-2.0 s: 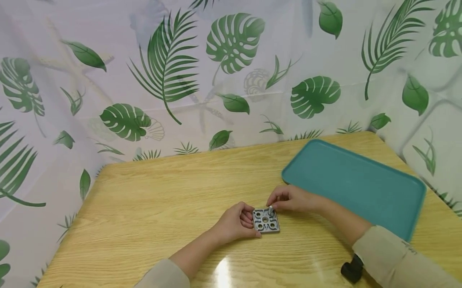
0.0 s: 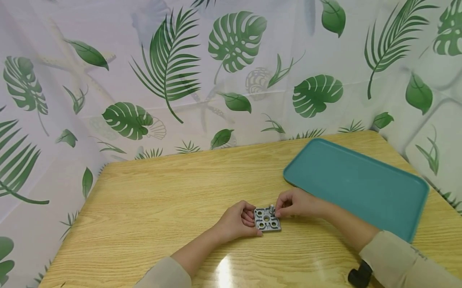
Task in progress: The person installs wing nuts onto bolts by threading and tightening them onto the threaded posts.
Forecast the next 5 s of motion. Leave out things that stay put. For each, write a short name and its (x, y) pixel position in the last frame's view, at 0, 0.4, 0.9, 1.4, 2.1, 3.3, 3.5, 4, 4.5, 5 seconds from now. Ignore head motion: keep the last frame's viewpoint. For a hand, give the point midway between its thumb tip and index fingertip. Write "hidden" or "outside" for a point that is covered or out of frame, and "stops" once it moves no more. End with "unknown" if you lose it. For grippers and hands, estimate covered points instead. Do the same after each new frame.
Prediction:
right hand: (280, 208) (279, 199) (275, 199) (279, 202) (279, 207) (279, 204) (280, 207) (279, 203) (274, 199) (280, 205)

